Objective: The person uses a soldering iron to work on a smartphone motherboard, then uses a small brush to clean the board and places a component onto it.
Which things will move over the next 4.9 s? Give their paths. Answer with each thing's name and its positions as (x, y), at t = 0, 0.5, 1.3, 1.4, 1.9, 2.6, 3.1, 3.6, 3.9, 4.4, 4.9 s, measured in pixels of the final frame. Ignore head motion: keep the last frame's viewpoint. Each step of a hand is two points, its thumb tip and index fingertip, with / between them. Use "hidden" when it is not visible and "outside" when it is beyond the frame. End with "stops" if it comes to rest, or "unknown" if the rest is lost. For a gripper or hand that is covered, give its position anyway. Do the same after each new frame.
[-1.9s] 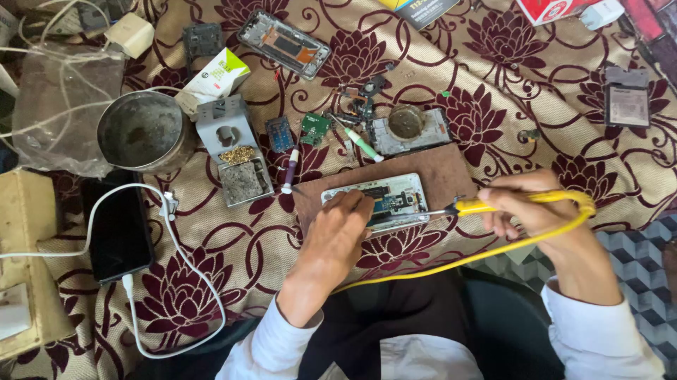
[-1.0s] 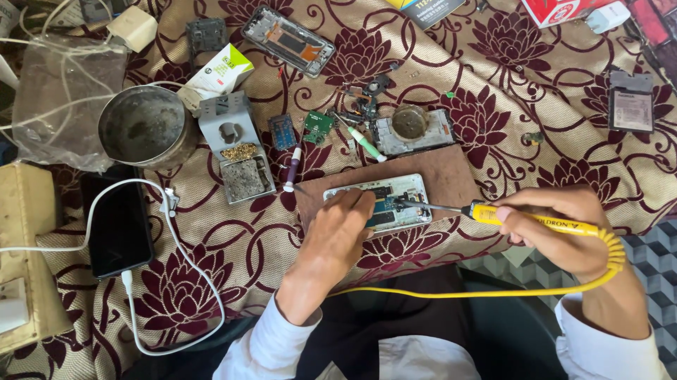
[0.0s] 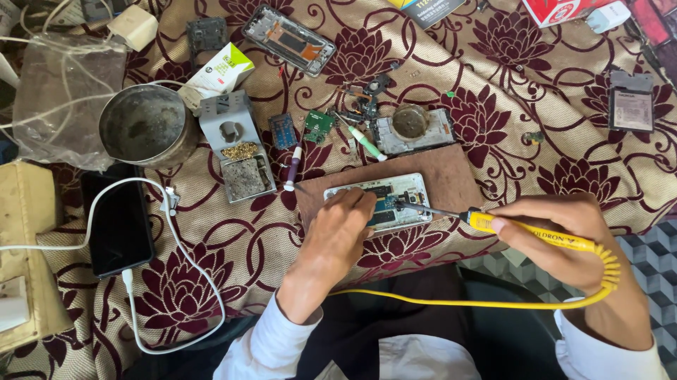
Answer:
right hand: (496, 228)/(494, 219) (505, 216)/(501, 223) (505, 223)/(499, 224) (504, 224)/(498, 225) (495, 232)/(491, 221) (506, 215)/(499, 221) (501, 234)/(494, 222) (499, 232)/(494, 220) (499, 227)/(504, 232) (503, 223)/(500, 227) (499, 225)/(501, 227)

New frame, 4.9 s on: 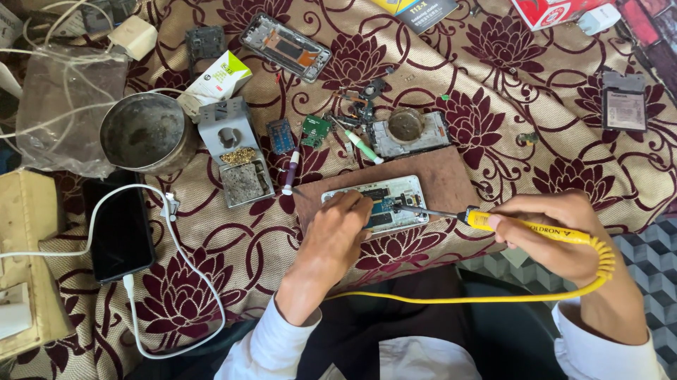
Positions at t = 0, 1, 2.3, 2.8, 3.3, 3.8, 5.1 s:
yellow soldering iron: (488, 221) (488, 222) (486, 222) (487, 221) (486, 224) (489, 228) (482, 236)
right hand: (494, 225)/(495, 227) (494, 233)/(486, 223) (493, 231)/(488, 223) (495, 226)/(499, 232) (492, 234)/(485, 223) (490, 237)/(489, 228) (483, 238)/(485, 232)

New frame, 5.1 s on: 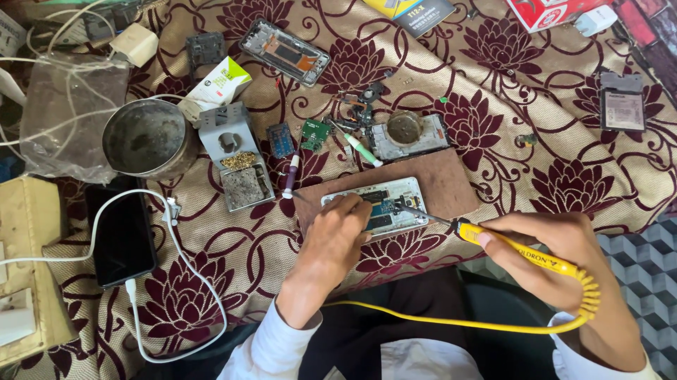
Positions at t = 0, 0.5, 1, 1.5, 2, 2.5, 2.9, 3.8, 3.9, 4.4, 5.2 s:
yellow soldering iron: (481, 236) (475, 239) (471, 247) (469, 242) (465, 249) (467, 243) (461, 255) (468, 242) (465, 243) (461, 248) (471, 240)
right hand: (482, 239)/(484, 232) (478, 242)/(481, 238) (473, 260)/(467, 237) (471, 244)/(474, 245) (467, 264)/(462, 242) (468, 245)/(471, 241) (460, 270)/(456, 247) (476, 247)/(471, 237) (473, 248)/(468, 237) (464, 261)/(462, 242) (479, 245)/(474, 234)

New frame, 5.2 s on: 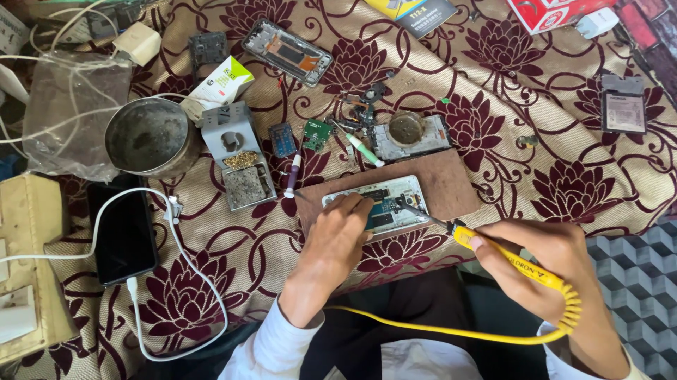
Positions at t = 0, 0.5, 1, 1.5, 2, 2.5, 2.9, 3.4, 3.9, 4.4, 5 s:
yellow soldering iron: (474, 241) (468, 245) (461, 255) (463, 252) (463, 250) (470, 241) (465, 245) (478, 237) (470, 243) stops
right hand: (481, 245)/(476, 234) (473, 251)/(472, 242) (467, 263)/(465, 252) (467, 262)/(465, 247) (466, 264)/(465, 247) (477, 242)/(484, 247) (467, 250)/(467, 246) (485, 244)/(481, 233) (476, 249)/(476, 244) (481, 246)/(490, 253) (480, 248)/(481, 248)

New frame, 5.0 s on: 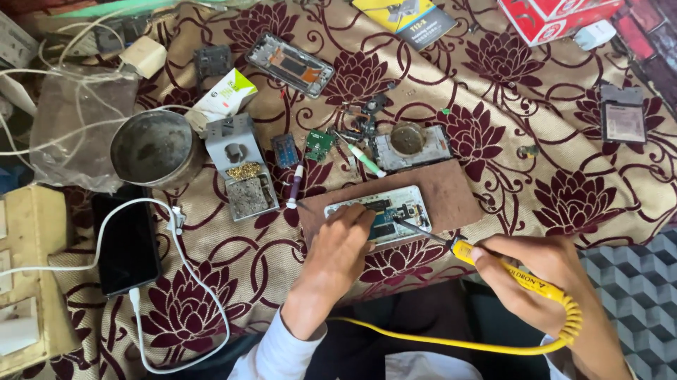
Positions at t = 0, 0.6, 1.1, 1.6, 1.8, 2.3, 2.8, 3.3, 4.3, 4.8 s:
yellow soldering iron: (473, 255) (474, 255) (479, 243) (482, 247) (482, 249) (478, 251) (473, 248) (482, 243) (475, 255) (474, 254)
right hand: (479, 258)/(481, 258) (478, 262)/(474, 250) (492, 247)/(486, 252) (495, 255)/(490, 249) (485, 252)/(488, 249) (479, 256)/(485, 252) (479, 257)/(476, 245) (489, 248)/(488, 241) (479, 261)/(478, 254) (478, 264)/(475, 246)

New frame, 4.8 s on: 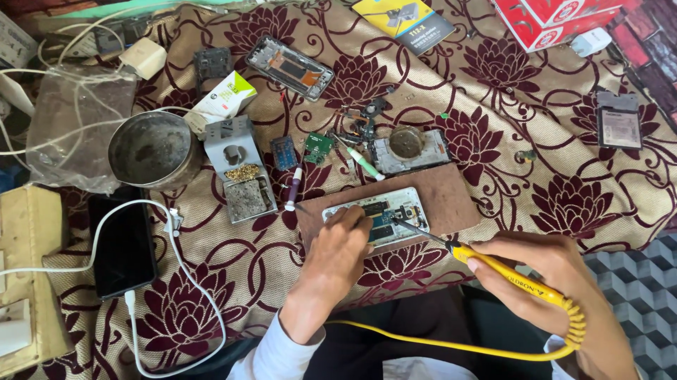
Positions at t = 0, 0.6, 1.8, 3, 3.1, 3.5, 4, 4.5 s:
left hand: (363, 244)/(368, 221) (361, 247)/(368, 223) (358, 250)/(366, 240) (367, 247)/(374, 217) stops
right hand: (477, 268)/(474, 250) (480, 252)/(486, 257) (484, 264)/(478, 252) (485, 256)/(483, 251) (479, 256)/(480, 250) (481, 264)/(478, 250) (477, 256)/(482, 254) (484, 253)/(483, 246)

